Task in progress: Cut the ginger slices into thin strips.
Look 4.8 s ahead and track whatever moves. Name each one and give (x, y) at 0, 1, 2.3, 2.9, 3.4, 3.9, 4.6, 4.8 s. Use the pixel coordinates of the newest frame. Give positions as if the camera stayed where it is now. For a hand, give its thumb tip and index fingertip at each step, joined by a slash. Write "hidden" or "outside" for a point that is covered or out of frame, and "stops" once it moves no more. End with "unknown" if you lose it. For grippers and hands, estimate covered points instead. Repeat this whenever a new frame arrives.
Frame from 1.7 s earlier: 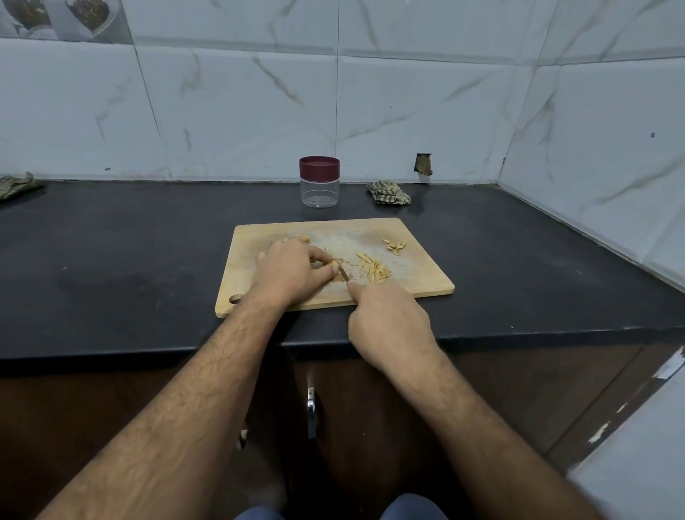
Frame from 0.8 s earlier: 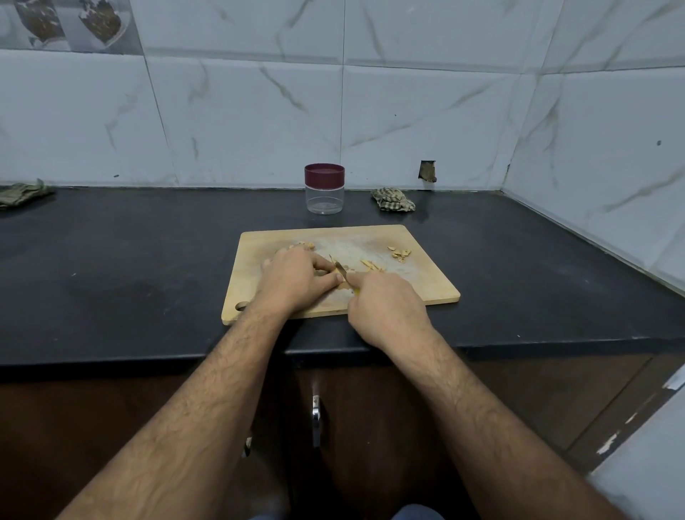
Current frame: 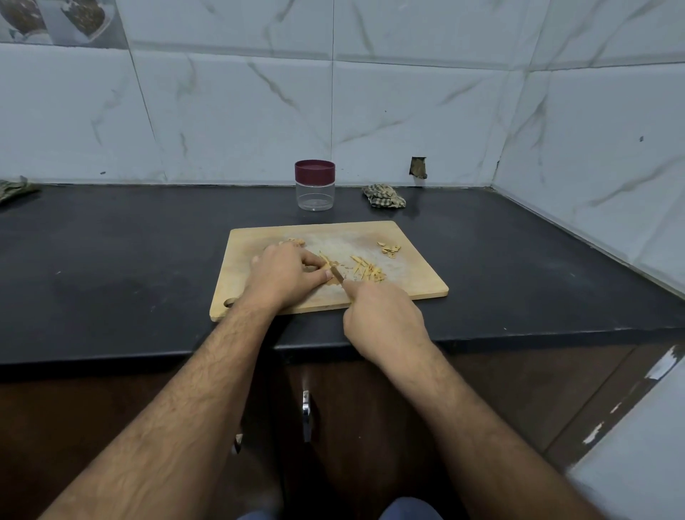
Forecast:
right hand: (356, 304)/(340, 280) (345, 290)/(329, 272) (344, 296)/(329, 280) (351, 301)/(337, 275) (347, 291)/(334, 270) (341, 290)/(325, 265) (351, 301)/(336, 280) (352, 296)/(338, 271)

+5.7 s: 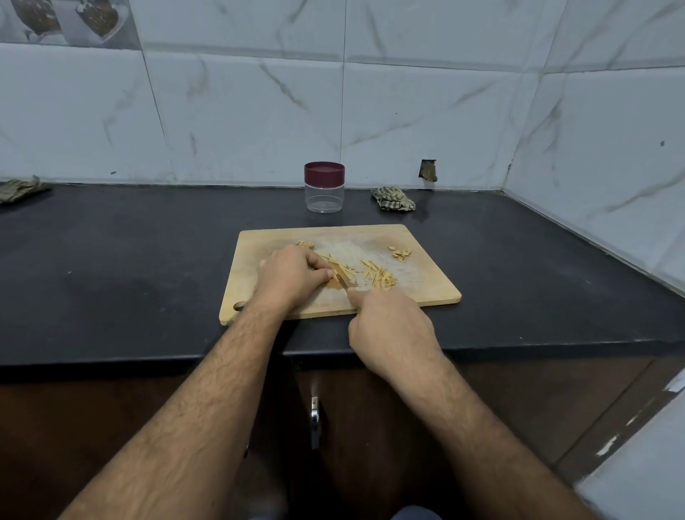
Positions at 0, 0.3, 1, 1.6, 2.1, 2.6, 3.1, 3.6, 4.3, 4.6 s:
small knife with yellow handle: (350, 291) (351, 286) (341, 282) (353, 287) (342, 284) (343, 283) (357, 295) (361, 292) (350, 283) (336, 273)
ginger slice: (334, 272) (333, 271) (331, 269) (333, 270) (330, 270) (331, 271) (333, 269) (335, 268) (344, 262) hidden
left hand: (331, 267)/(331, 270) (332, 269)/(332, 272) (331, 269)/(330, 275) (330, 272)/(329, 276) (330, 272)/(329, 277) (329, 272)/(327, 277) (329, 271)/(330, 278) (320, 266)/(329, 269) (292, 255)/(303, 251) (294, 257)/(304, 251)
right hand: (362, 314)/(344, 296) (360, 305)/(346, 279) (349, 296)/(334, 280) (363, 305)/(347, 277) (350, 299)/(336, 271) (354, 296)/(337, 275) (371, 308)/(351, 289) (371, 301)/(356, 282) (362, 293)/(343, 256) (341, 281)/(330, 267)

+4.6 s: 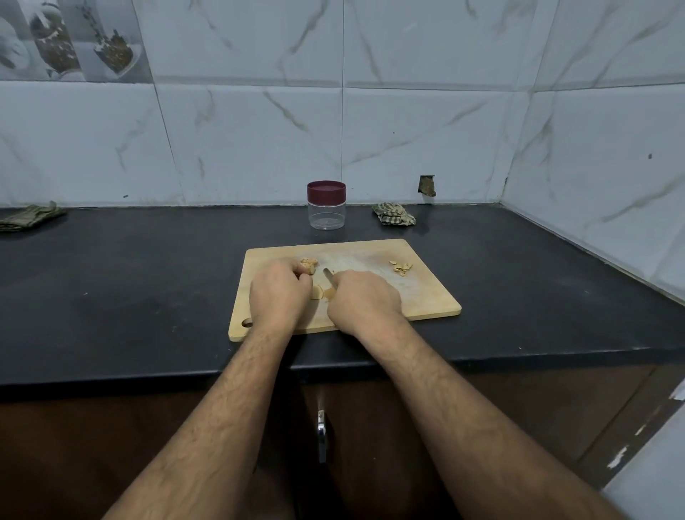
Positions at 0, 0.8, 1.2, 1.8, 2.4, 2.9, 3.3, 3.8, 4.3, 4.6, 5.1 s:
small knife with yellow handle: (339, 289) (362, 298) (367, 303) (366, 304) (358, 298) (354, 296) (353, 297) (355, 301) (357, 299) (352, 297) (349, 296)
ginger slice: (317, 292) (318, 292) (323, 291) (340, 288) stops
left hand: (298, 274)/(308, 268) (313, 297)/(314, 282) (321, 293)/(317, 285) (342, 289)/(330, 269) (341, 285)/(338, 276) stops
right hand: (343, 297)/(333, 283) (372, 308)/(357, 282) (376, 313)/(357, 299) (369, 314)/(356, 288) (368, 309)/(349, 278) (367, 305)/(348, 274) (363, 306)/(348, 276) (368, 321)/(350, 285) (368, 315)/(353, 276) (364, 313)/(348, 277) (361, 310)/(344, 280)

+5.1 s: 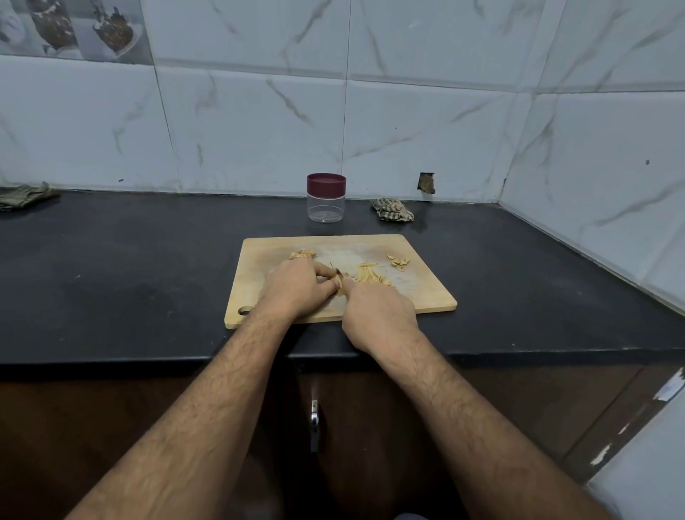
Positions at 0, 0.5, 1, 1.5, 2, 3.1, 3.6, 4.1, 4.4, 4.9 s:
right hand: (359, 302)/(343, 272) (370, 318)/(354, 278) (359, 301)/(343, 269) (369, 326)/(350, 289) (360, 311)/(348, 271) (366, 328)/(348, 287) (362, 306)/(348, 271) (354, 302)/(340, 271) (354, 299)/(336, 269) (364, 321)/(346, 280)

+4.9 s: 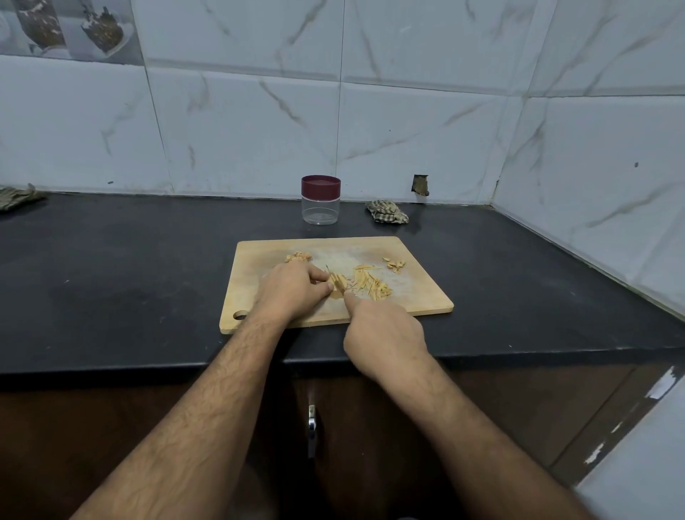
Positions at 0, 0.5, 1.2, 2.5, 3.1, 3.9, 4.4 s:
right hand: (362, 324)/(343, 282) (352, 306)/(335, 275) (350, 311)/(332, 279) (345, 306)/(330, 278) (360, 333)/(342, 291) (346, 310)/(332, 271) (348, 315)/(330, 280)

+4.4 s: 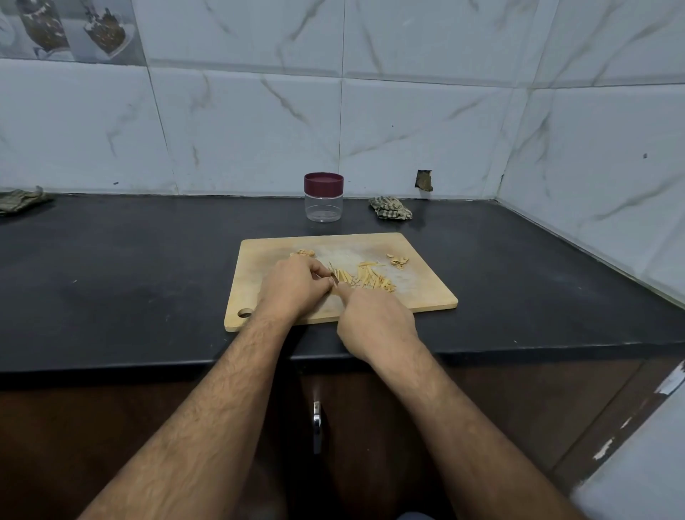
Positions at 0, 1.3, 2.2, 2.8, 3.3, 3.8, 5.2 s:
small knife with yellow handle: (339, 287) (340, 287) (354, 294) (361, 300) (348, 291) (339, 291) (354, 298)
right hand: (352, 312)/(334, 277) (351, 307)/(336, 270) (365, 312)/(349, 278) (373, 308)/(353, 279) (357, 305)/(341, 271) (349, 313)/(338, 282) (367, 309)/(348, 275)

